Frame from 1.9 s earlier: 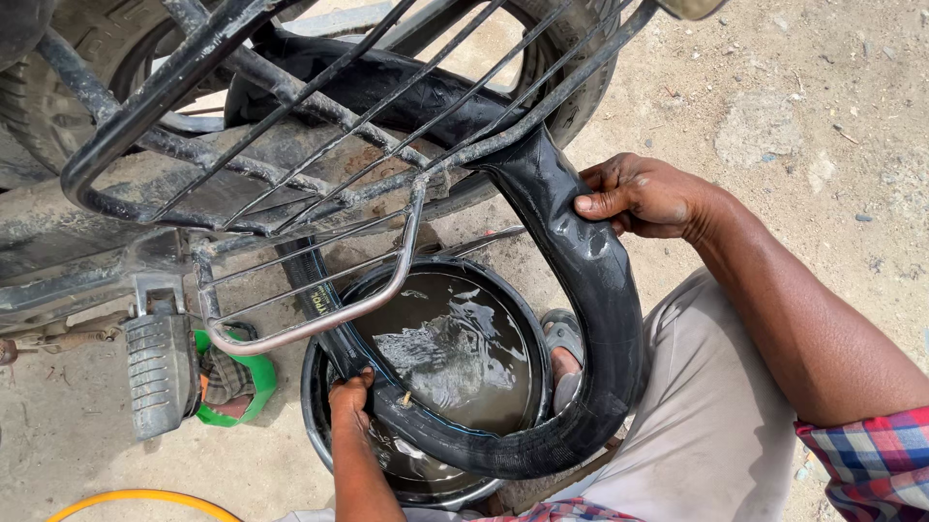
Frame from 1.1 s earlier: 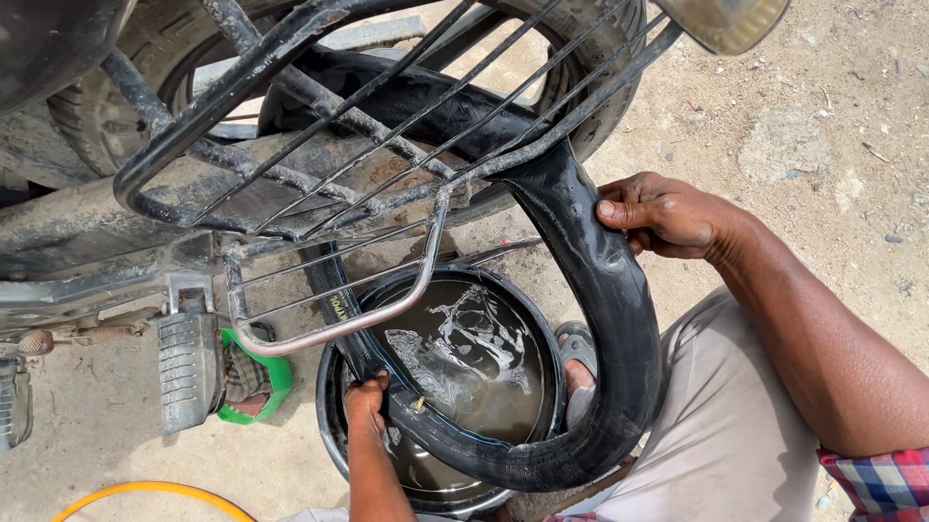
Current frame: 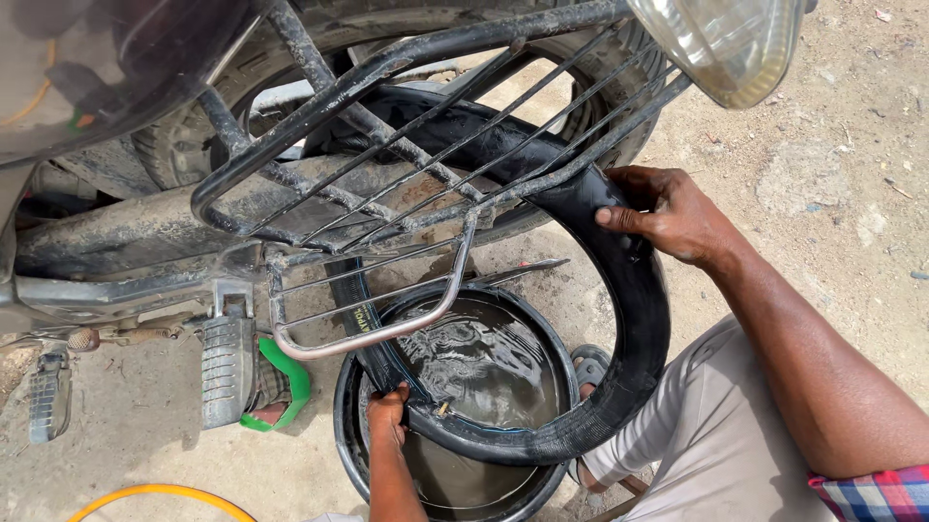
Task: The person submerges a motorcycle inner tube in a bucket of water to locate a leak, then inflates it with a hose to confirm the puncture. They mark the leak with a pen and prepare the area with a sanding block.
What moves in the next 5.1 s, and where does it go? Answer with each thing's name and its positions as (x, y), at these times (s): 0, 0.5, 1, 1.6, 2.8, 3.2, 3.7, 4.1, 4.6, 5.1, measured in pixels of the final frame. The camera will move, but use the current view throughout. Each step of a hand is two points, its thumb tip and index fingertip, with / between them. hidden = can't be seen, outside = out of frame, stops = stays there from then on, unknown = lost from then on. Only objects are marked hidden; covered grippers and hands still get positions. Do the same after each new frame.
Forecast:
black rubber inner tube: (639, 297) (642, 301) (641, 313) (622, 314) (583, 284) (601, 294) (604, 299) (581, 296) (576, 303) (580, 296)
left hand: (406, 383)/(389, 388) (411, 380)/(392, 387) (411, 382)/(392, 391) (399, 355)/(353, 375) (523, 217)/(558, 224) (526, 240)/(554, 240) (561, 280)/(563, 247) (610, 353)/(556, 261) (600, 423)/(529, 310) (609, 413)/(549, 321)
right hand: (599, 219)/(609, 175) (608, 199)/(617, 183) (644, 284)/(617, 209) (621, 328)/(626, 281) (573, 356)/(606, 292) (617, 367)/(602, 318) (634, 372)/(594, 347) (584, 414)/(580, 356) (625, 446)/(579, 367) (620, 349)/(583, 330)

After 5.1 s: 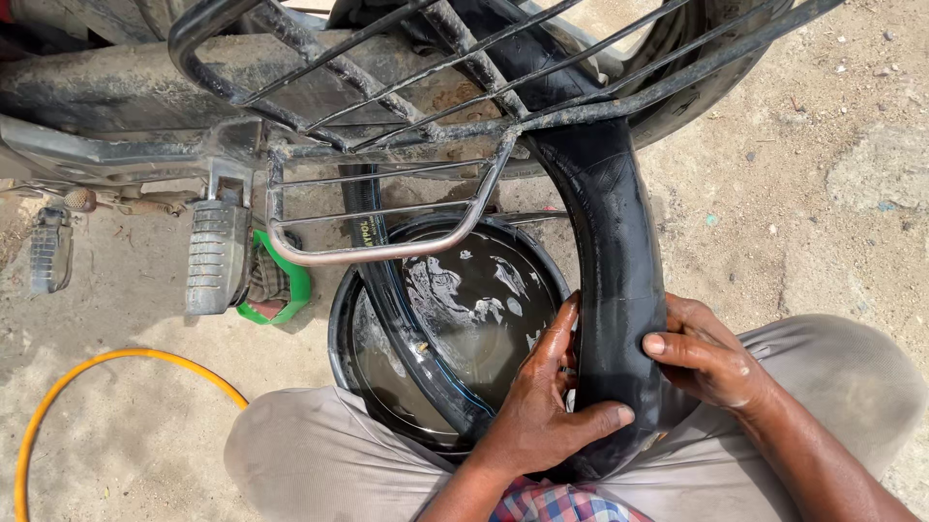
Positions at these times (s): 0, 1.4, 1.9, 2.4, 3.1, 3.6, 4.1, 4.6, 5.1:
black rubber inner tube: (621, 276) (612, 278) (621, 272) (655, 209) (678, 159) (720, 143) (747, 146) (722, 134) (696, 125)
left hand: (627, 409)/(580, 295) (618, 406)/(581, 313) (624, 399)/(599, 316) (367, 249)/(364, 247) (376, 221)/(365, 224) (366, 205)/(361, 205) (378, 204)/(372, 193) (363, 179)/(354, 186) (366, 224)/(358, 233)
right hand: (651, 341)/(611, 309) (617, 310)/(655, 186) (645, 238)/(664, 184) (634, 136)/(631, 95) (668, 77)/(669, 67) (716, 94)/(714, 89) (730, 146)/(729, 145) (716, 159)/(724, 149) (689, 152)/(708, 102)

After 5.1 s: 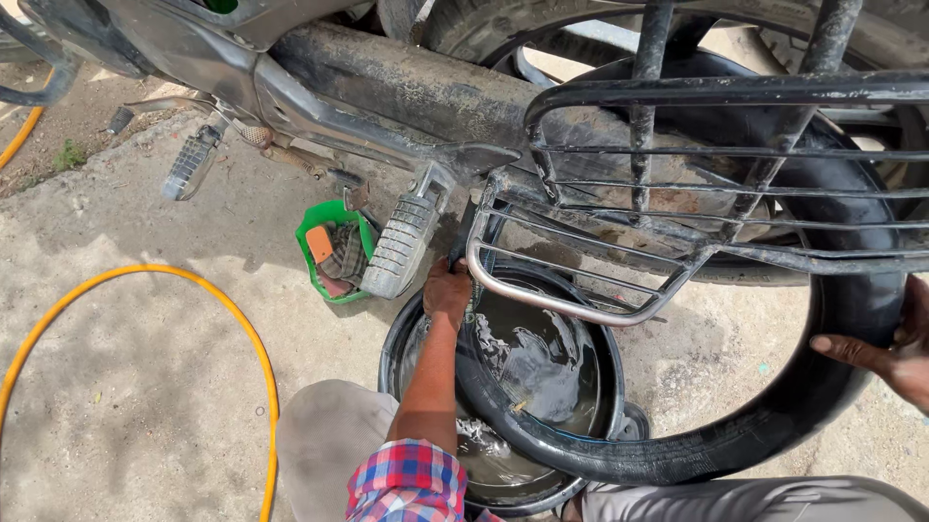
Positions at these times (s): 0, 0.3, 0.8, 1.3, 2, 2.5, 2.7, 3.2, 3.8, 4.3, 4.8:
black rubber inner tube: (845, 322) (837, 346) (812, 317) (846, 325) (808, 318) (835, 338) (824, 301) (867, 319) (810, 307) (812, 316) (788, 283)
left hand: (461, 257)/(445, 260) (462, 299)/(449, 305) (451, 339)/(442, 344) (490, 261)/(475, 251) (460, 273)/(443, 267) (462, 320)/(450, 325) (460, 339)/(448, 341) (471, 227)/(457, 211) (452, 290)/(438, 287) (450, 315)/(441, 318) (443, 344)/(436, 350)
right hand: (821, 340)/(852, 301) (820, 295)/(844, 277) (788, 292)/(806, 277) (805, 365)/(828, 351) (794, 268)/(833, 212) (820, 346)/(856, 323) (820, 332)/(847, 318) (827, 368)/(869, 341) (797, 256)/(822, 202) (808, 277)/(810, 290) (753, 304)/(815, 239)

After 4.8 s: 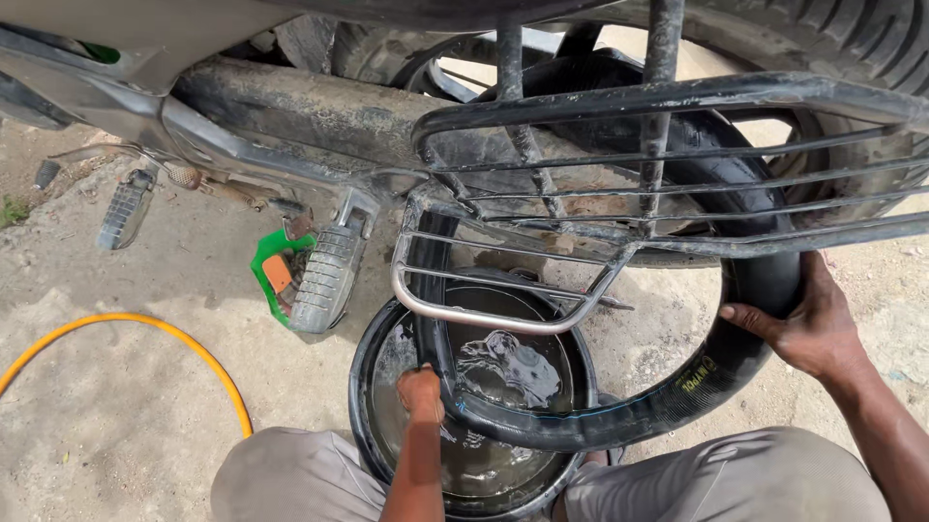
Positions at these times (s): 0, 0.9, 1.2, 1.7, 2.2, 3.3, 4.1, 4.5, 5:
black rubber inner tube: (759, 290) (781, 288) (794, 316) (805, 338) (808, 372) (789, 403) (769, 437) (769, 432) (772, 329)
left hand: (429, 370)/(423, 377) (425, 319)/(411, 322) (430, 333)/(418, 337) (464, 339)/(459, 353) (485, 326)/(470, 341) (482, 339)/(485, 342) (505, 360)/(496, 355) (500, 359)/(495, 345) (456, 333)/(445, 323)
right hand: (723, 317)/(778, 247) (759, 251)/(806, 170) (779, 298)/(801, 276) (782, 394)/(798, 368) (590, 461)/(557, 423) (550, 435)/(546, 424) (553, 429)/(557, 429) (557, 438)/(559, 429) (579, 418)/(568, 379)

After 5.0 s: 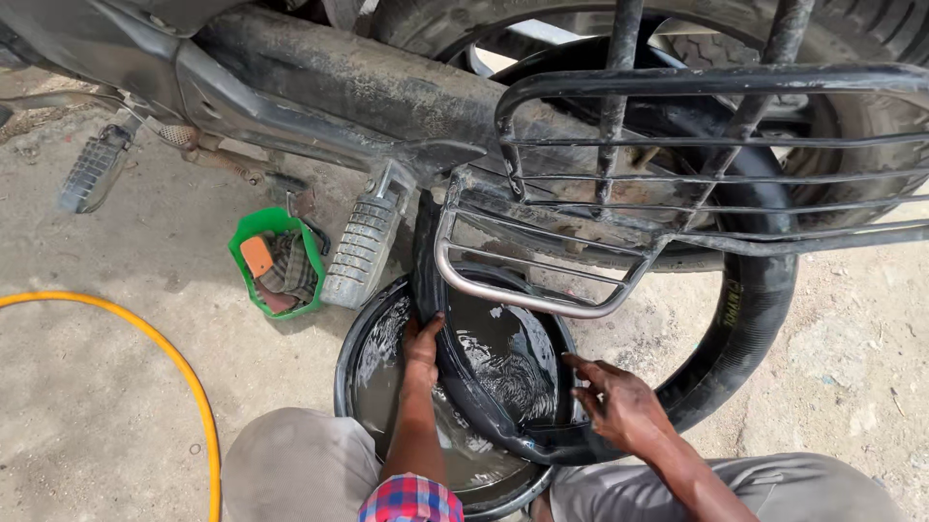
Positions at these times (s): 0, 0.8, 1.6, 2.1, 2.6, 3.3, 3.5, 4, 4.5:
black rubber inner tube: (752, 304) (774, 289) (772, 313) (778, 312) (801, 315) (737, 393) (738, 394) (734, 392) (704, 394)
left hand: (441, 318)/(426, 309) (445, 240)/(429, 230) (433, 299)/(422, 301) (445, 299)/(437, 303) (464, 286)/(452, 291) (474, 285)/(457, 287) (474, 287)/(456, 285) (471, 287)/(460, 287) (473, 308)/(463, 297)
right hand: (578, 393)/(565, 356) (752, 307)/(791, 271) (747, 292)/(783, 247) (751, 246)/(776, 216) (723, 347)/(760, 322) (537, 392)/(513, 371) (540, 395)/(515, 370) (539, 397)/(514, 373) (543, 379)/(529, 366)

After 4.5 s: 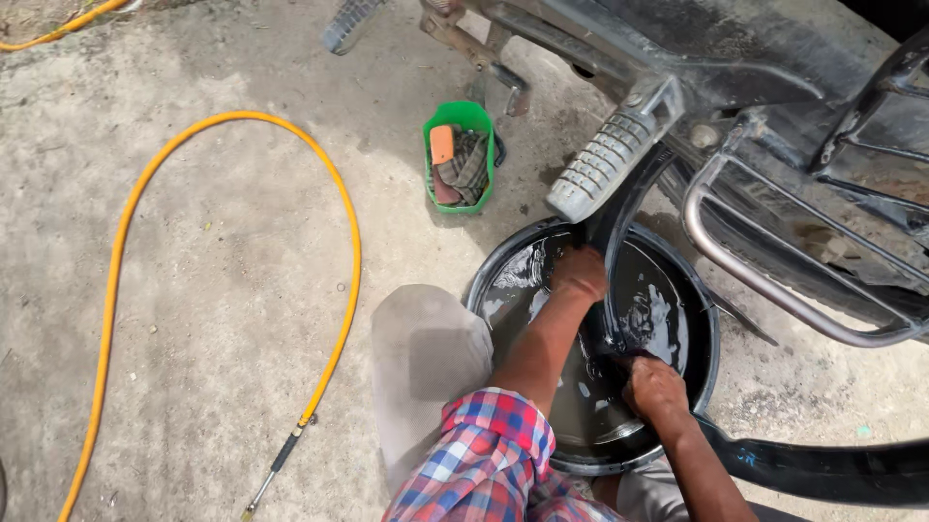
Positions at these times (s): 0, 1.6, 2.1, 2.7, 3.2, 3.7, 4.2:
black rubber inner tube: (835, 476) outside outside outside outside outside outside
yellow air hose with inflator nozzle: (244, 115) hidden (318, 237) (460, 377) (700, 516) (759, 488) (820, 460)
right hand: (637, 376)/(626, 357) (594, 453)/(599, 413) outside/(362, 494) (748, 491)/(716, 443) (797, 462)/(757, 431) (843, 394)/(791, 376) outside/(858, 323)

